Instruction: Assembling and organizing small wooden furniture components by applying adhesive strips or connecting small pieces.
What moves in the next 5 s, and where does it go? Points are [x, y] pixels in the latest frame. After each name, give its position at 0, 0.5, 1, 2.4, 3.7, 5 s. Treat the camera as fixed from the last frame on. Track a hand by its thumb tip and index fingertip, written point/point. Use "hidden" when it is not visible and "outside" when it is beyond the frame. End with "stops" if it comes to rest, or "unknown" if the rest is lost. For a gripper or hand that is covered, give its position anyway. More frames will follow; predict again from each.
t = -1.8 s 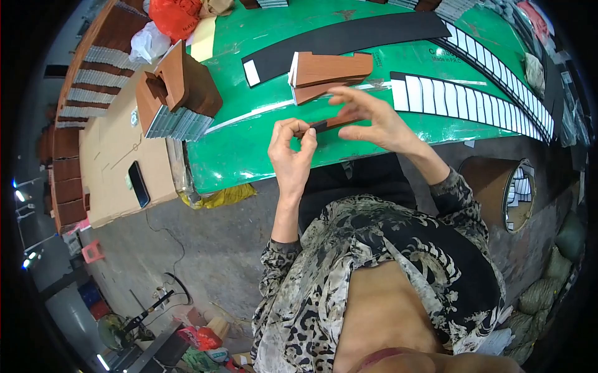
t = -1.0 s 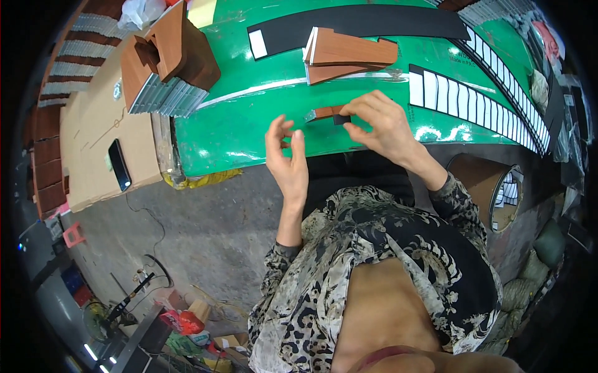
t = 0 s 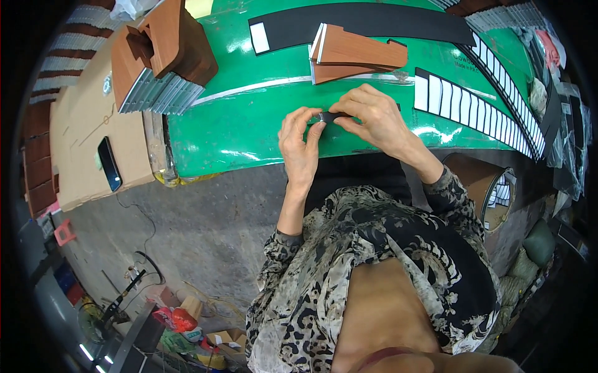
brown wooden panel: [339, 115] [339, 115] [338, 115] [351, 109] [370, 40] [370, 40]
brown wooden panel: hidden hidden hidden hidden [205, 91] [363, 123]

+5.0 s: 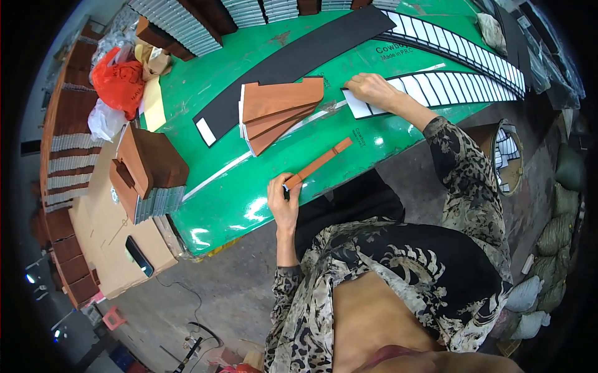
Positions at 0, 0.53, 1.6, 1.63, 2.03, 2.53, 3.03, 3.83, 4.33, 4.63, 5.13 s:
brown wooden panel: [318, 163] [383, 173] [286, 171] stops
small black adhesive pad: [347, 90] [345, 89] [325, 147] [323, 151] [316, 157] stops
left hand: [299, 183]/[288, 176] [365, 169]/[362, 154] [267, 189]/[258, 179] [268, 190]/[259, 178] [274, 186]/[261, 179] [275, 187]/[263, 180] [275, 187]/[263, 181] [274, 186]/[262, 181] [266, 183]/[257, 177] stops
right hand: [354, 91]/[349, 87] [351, 89]/[349, 88] [333, 149]/[323, 144] [331, 154]/[322, 147] [325, 161]/[317, 152] [324, 162]/[315, 155] [324, 161]/[315, 155] [324, 163]/[313, 154] [324, 163]/[318, 148] stops

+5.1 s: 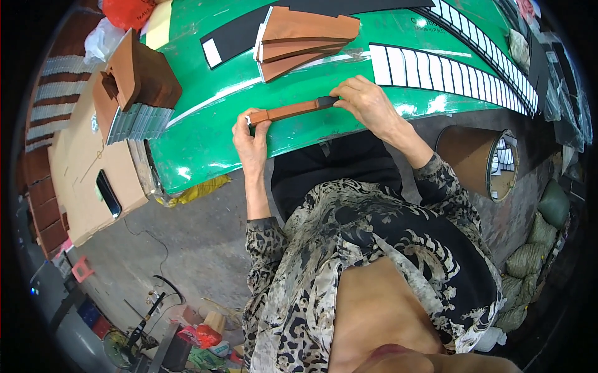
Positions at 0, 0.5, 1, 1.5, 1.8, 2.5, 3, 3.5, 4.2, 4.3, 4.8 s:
left hand: [268, 120]/[258, 114] [270, 119]/[259, 113] [269, 119]/[259, 113] [270, 118]/[258, 113] [270, 118]/[258, 113] [310, 112]/[320, 98] [308, 111]/[318, 99] [307, 112]/[318, 99] [307, 112]/[318, 98] [307, 113]/[316, 99] [311, 110]/[312, 101]
right hand: [339, 107]/[336, 95] [339, 107]/[337, 95] [340, 105]/[338, 96] [342, 105]/[333, 91] [342, 103]/[335, 88] [338, 101]/[336, 89] [337, 100]/[338, 92] [336, 97]/[335, 93] [346, 92]/[344, 83] [340, 97]/[338, 86] [327, 108]/[323, 93]

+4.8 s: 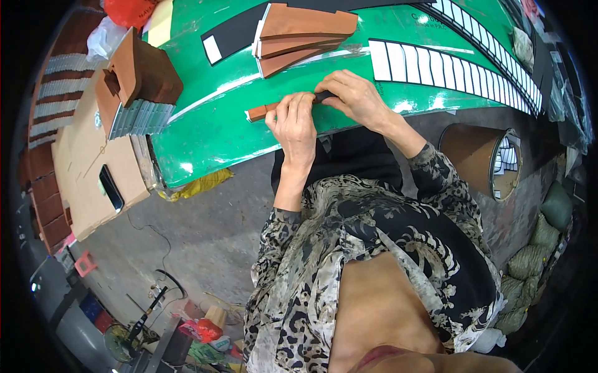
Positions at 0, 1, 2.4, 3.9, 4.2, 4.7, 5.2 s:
brown wooden panel: [286, 106] [285, 104] [284, 104] [277, 113] [280, 110] [278, 104] [273, 89]
small black adhesive pad: [322, 96] [324, 96] [326, 94] [332, 98] [334, 95] [329, 94] [317, 75]
left hand: [309, 105]/[310, 96] [309, 103]/[310, 97] [312, 107]/[319, 96] [278, 117]/[264, 108] [278, 116]/[264, 106] [265, 118]/[255, 106] [251, 114]/[242, 99]
right hand: [326, 103]/[321, 88] [327, 103]/[322, 90] [340, 97]/[328, 76] [333, 100]/[332, 88] [335, 95]/[334, 82] [336, 86]/[332, 78] [354, 57]/[343, 57]

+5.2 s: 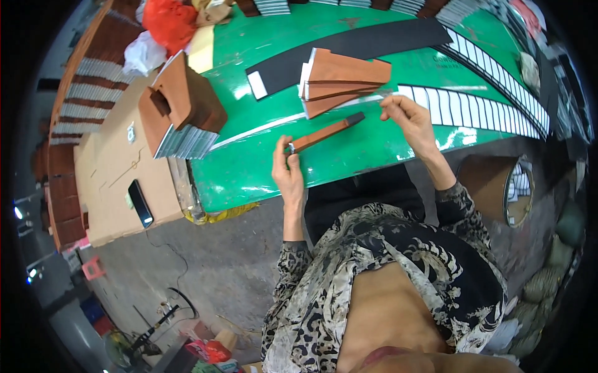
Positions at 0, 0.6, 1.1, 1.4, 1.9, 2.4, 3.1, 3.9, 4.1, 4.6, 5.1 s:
brown wooden panel: [325, 133] [331, 133] [332, 132] [330, 135] [333, 129] [321, 133] [297, 139] [297, 139] [294, 147] [300, 144] [303, 142]
small black adhesive pad: hidden hidden hidden hidden hidden hidden [257, 73] [312, 136] [308, 143] [304, 147] [304, 146]
left hand: [295, 151]/[286, 136] [279, 157]/[276, 142] [279, 156]/[275, 142] [279, 157]/[276, 143] [283, 154]/[277, 141] [301, 152]/[294, 141] [277, 93]/[267, 85] [288, 151]/[283, 142] [308, 154]/[297, 145] stops
right hand: [391, 106]/[381, 105] [517, 246]/[457, 288] [511, 243]/[467, 278] [514, 251]/[476, 287] [520, 210]/[497, 241] [273, 71]/[266, 73] [259, 69]/[259, 68] [317, 141]/[309, 131] [316, 146]/[308, 137] [318, 146]/[304, 140] [316, 145]/[303, 137]

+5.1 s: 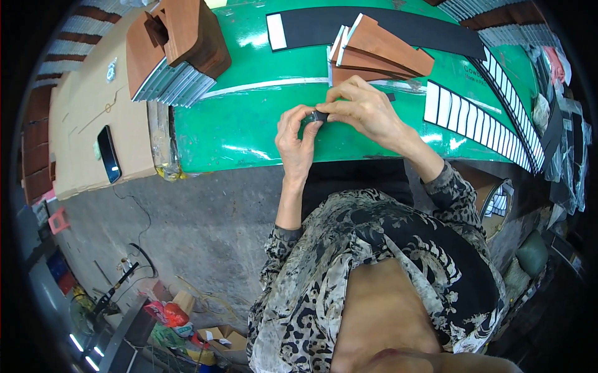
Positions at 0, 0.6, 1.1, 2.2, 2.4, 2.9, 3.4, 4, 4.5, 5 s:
brown wooden panel: [387, 46] [387, 46] [387, 46] [381, 78] [374, 128] [357, 119] [359, 123] [350, 122] stops
brown wooden panel: [335, 113] [375, 114] [371, 113] [400, 103] [398, 144] [383, 137] [385, 139] [371, 133] [372, 132] [367, 137]
small stack of brown wooden panels: [372, 66] [372, 66] [372, 66] [377, 69] [368, 103] [349, 97] [354, 97] [345, 97] stops
small black adhesive pad: [391, 96] [386, 100] [383, 103] [417, 94] [404, 136] [389, 125] [393, 125] [383, 124] [387, 123] [385, 128]
small black adhesive pad: [319, 116] [327, 114] [320, 112] [346, 70] [342, 144] [323, 135] [326, 138] [319, 138] stops
left hand: [320, 122]/[311, 111] [311, 120]/[317, 111] [310, 120]/[308, 102] [351, 95]/[319, 47] [340, 152]/[322, 77] [336, 150]/[283, 81] [291, 132]/[277, 80] [290, 109]/[294, 85] [316, 119]/[282, 77] [319, 149]/[296, 87]
right hand: [335, 118]/[323, 106] [345, 122]/[334, 112] [380, 109]/[379, 93] [408, 112]/[406, 70] [392, 146]/[406, 86] [374, 144]/[388, 77] [416, 107]/[396, 68] [395, 87]/[382, 73] [388, 95]/[387, 69] [380, 137]/[375, 83]

